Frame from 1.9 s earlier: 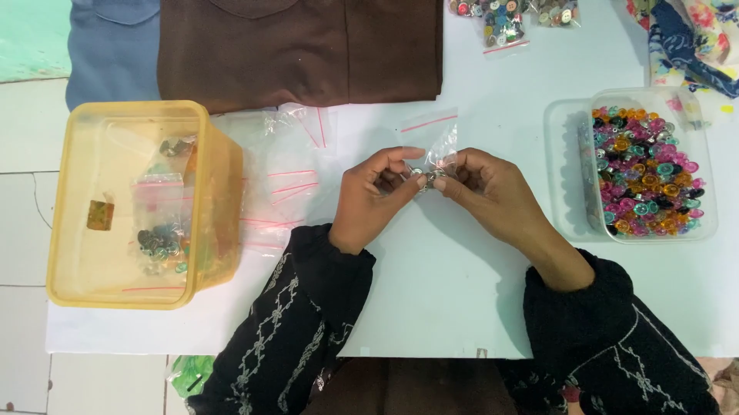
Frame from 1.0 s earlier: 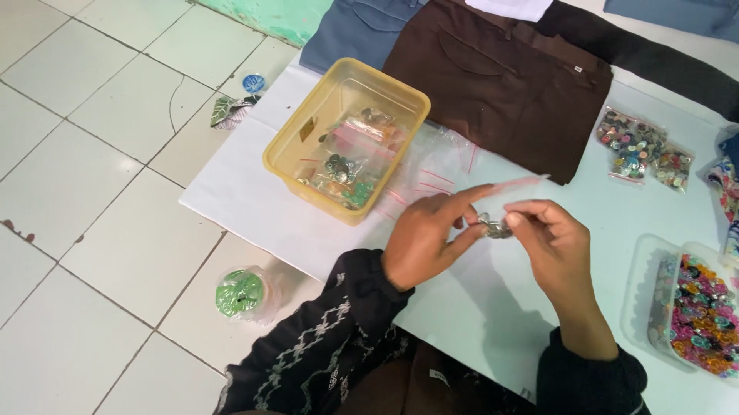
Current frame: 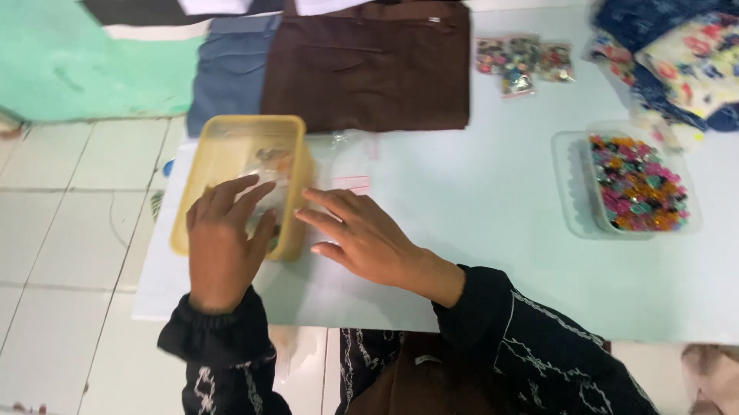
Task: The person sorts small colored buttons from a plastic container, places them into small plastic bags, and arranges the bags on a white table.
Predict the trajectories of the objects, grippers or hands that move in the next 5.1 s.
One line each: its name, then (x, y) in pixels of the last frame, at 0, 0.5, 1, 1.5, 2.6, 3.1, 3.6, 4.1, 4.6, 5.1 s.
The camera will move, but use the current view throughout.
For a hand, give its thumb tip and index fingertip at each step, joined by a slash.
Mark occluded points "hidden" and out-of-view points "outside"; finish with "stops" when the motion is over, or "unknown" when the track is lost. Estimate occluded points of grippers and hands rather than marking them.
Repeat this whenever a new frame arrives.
left hand: (269, 214)/(272, 186) (556, 208)/(575, 179) (598, 221)/(598, 212) (597, 219)/(598, 211) (603, 218)/(608, 210) (620, 184)/(618, 181) (607, 190)/(607, 186) (601, 185)/(601, 180) (613, 161)/(607, 156) (605, 161)/(605, 157)
right hand: (315, 244)/(297, 212) (585, 198)/(580, 182) (628, 178)/(609, 174) (609, 169)/(602, 157) (612, 173)/(616, 170) (652, 163)/(637, 151) (642, 197)/(633, 191) (625, 197)/(618, 186) (643, 167)/(631, 155) (622, 193)/(615, 179)

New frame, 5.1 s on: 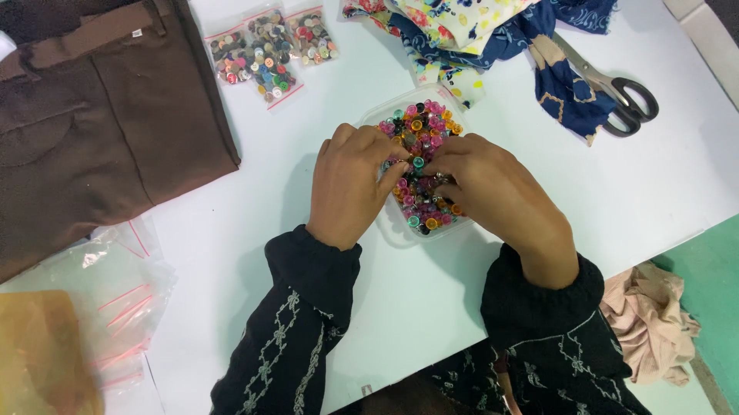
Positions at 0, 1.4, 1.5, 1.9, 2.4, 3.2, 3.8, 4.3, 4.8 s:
bunch of dark-rimmed buttons: hidden (410, 159) (409, 159) (378, 172) (287, 229) (285, 237) (282, 244) (295, 243) hidden
left hand: (404, 164)/(402, 160) (409, 162)/(412, 153) (408, 160)/(414, 153) (372, 176)/(376, 164) (293, 229)/(292, 210) (310, 240)/(297, 221) (313, 250)/(302, 225) (326, 235)/(316, 209) (384, 152)/(392, 169)
right hand: (438, 190)/(428, 174) (436, 156)/(418, 150) (436, 157)/(417, 147) (423, 161)/(408, 151) (309, 221)/(299, 221) (311, 231)/(293, 227) (309, 246)/(300, 250) (393, 196)/(380, 191) (445, 196)/(431, 180)

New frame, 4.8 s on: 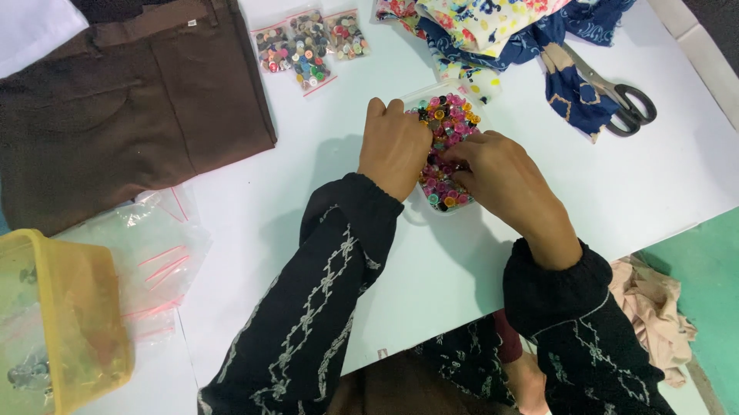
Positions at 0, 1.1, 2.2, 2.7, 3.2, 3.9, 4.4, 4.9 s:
bunch of dark-rimmed buttons: hidden hidden (316, 211) (312, 207) (311, 205) (306, 209) (300, 209) (301, 205)
left hand: (405, 135)/(411, 150) (440, 127)/(440, 119) (294, 213)/(301, 199) (321, 223)/(301, 184) (314, 215)/(306, 191) (304, 222)/(297, 198) (303, 219)/(299, 203) (297, 213)/(290, 189)
right hand: (459, 174)/(447, 160) (447, 137)/(447, 126) (319, 196)/(321, 195) (320, 195)/(310, 190) (325, 201)/(318, 186) (315, 207)/(306, 197) (317, 205)/(312, 204) (314, 203)/(307, 198)

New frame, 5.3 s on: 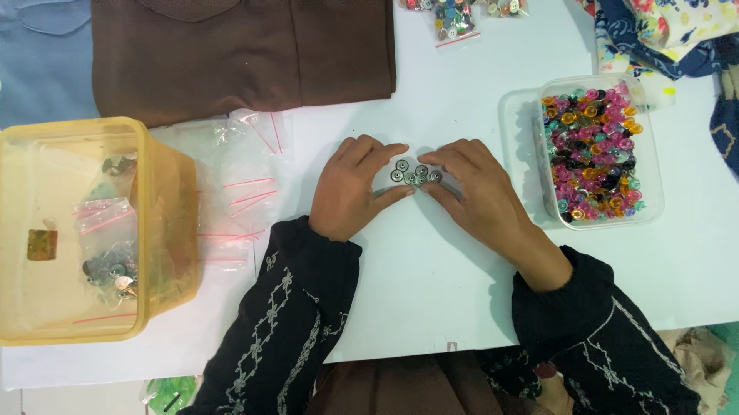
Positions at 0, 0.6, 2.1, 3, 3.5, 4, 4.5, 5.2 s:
left hand: (407, 185)/(406, 148) (407, 184)/(411, 176) (398, 185)/(396, 162) (396, 183)/(396, 165) (401, 182)/(402, 166) (398, 174)/(402, 168) (400, 182)/(401, 158) (397, 183)/(399, 160)
right hand: (428, 179)/(423, 158) (429, 184)/(425, 179) (429, 182)/(427, 165) (432, 173)/(430, 168) (431, 177)/(420, 170) (434, 176)/(422, 176) (427, 184)/(424, 162) (428, 183)/(425, 164)

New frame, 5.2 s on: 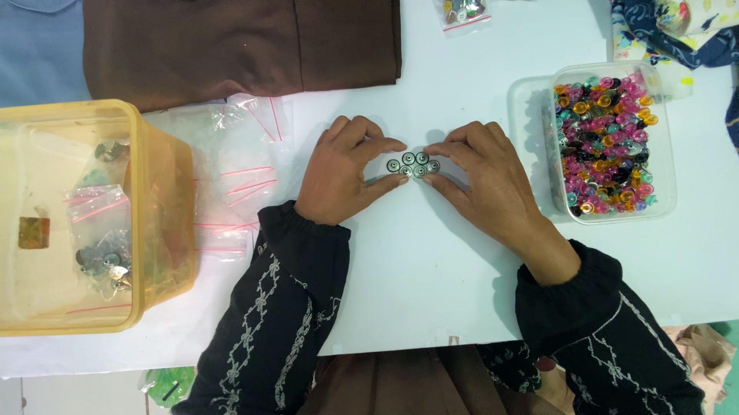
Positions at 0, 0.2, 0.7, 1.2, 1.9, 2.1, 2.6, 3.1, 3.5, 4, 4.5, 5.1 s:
small empty zip bag: hidden hidden hidden hidden hidden hidden hidden hidden hidden hidden (240, 186) (337, 214)
left hand: (401, 173)/(403, 148) (398, 169)/(400, 153) (402, 166)/(401, 151) (413, 174)/(410, 152) (408, 174)/(408, 150) (407, 174)/(408, 151) (402, 173)/(399, 152) (405, 177)/(395, 154) (399, 187)/(387, 153) (265, 224)/(235, 199) (262, 223)/(242, 205) (341, 209)/(336, 194)
right hand: (432, 173)/(430, 153) (437, 169)/(434, 156) (436, 167)/(435, 155) (427, 171)/(427, 152) (430, 173)/(427, 154) (430, 172)/(427, 153) (429, 171)/(425, 152) (426, 172)/(427, 153) (427, 159)/(424, 145) (284, 209)/(257, 197) (241, 170)/(237, 170) (351, 203)/(344, 204)

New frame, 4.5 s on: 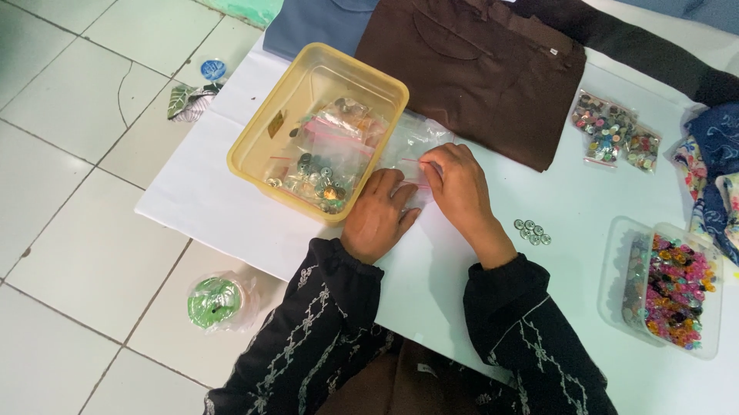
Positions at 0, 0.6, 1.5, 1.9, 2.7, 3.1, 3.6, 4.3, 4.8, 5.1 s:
small empty zip bag: (416, 175) (504, 226) (538, 224) (533, 220) (526, 216) (527, 216) (533, 211) (520, 197) (532, 190) (533, 200)
left hand: (417, 208)/(413, 188) (516, 223)/(518, 212) (542, 212)/(540, 219) (534, 221)/(530, 215) (545, 239)/(549, 208) (531, 238)/(553, 206) (530, 223)/(551, 193) (530, 203)/(539, 179) (541, 207)/(549, 175) (543, 218)/(553, 185)
right hand: (425, 165)/(423, 164) (519, 223)/(503, 224) (552, 221)/(555, 208) (545, 223)/(547, 214) (539, 227)/(540, 222) (555, 226)/(543, 213) (542, 224)/(540, 206) (555, 222)/(565, 199) (539, 232)/(522, 220) (541, 232)/(532, 228)

